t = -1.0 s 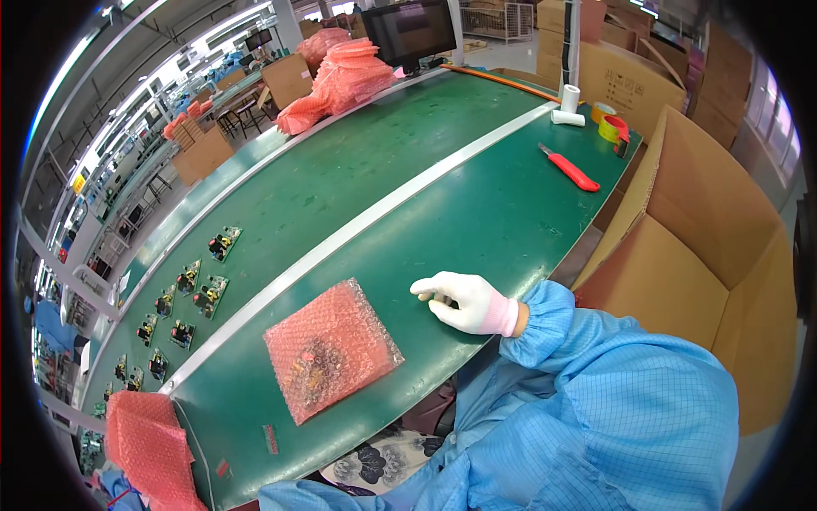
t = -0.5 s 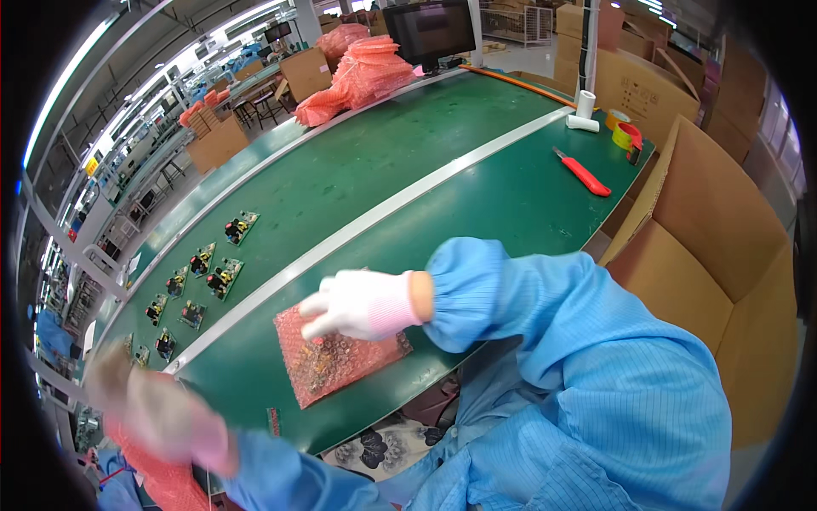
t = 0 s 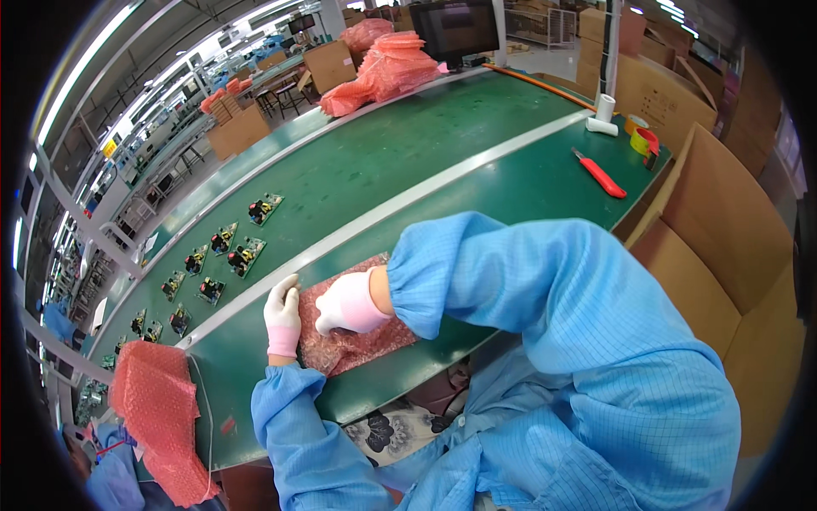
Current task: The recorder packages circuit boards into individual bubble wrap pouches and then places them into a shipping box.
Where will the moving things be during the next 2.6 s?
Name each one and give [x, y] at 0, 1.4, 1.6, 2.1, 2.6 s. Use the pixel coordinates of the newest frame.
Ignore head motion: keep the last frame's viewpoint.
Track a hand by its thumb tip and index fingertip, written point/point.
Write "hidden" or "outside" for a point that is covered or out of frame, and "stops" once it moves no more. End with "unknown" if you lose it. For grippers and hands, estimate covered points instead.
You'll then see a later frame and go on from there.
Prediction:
pink bubble pouch with circuit board: [355, 326] [651, 398] [656, 389] hidden hidden
empty pink bubble pouch: hidden [314, 302] [314, 302] [372, 311] [419, 311]
left hand: [290, 290]/[291, 276] [254, 288]/[255, 281] [251, 285]/[253, 276] [384, 310]/[377, 287] [418, 293]/[408, 275]
right hand: [344, 325]/[328, 329] [650, 424]/[660, 410] [657, 417]/[658, 409] [380, 325]/[366, 319] [276, 205]/[282, 197]

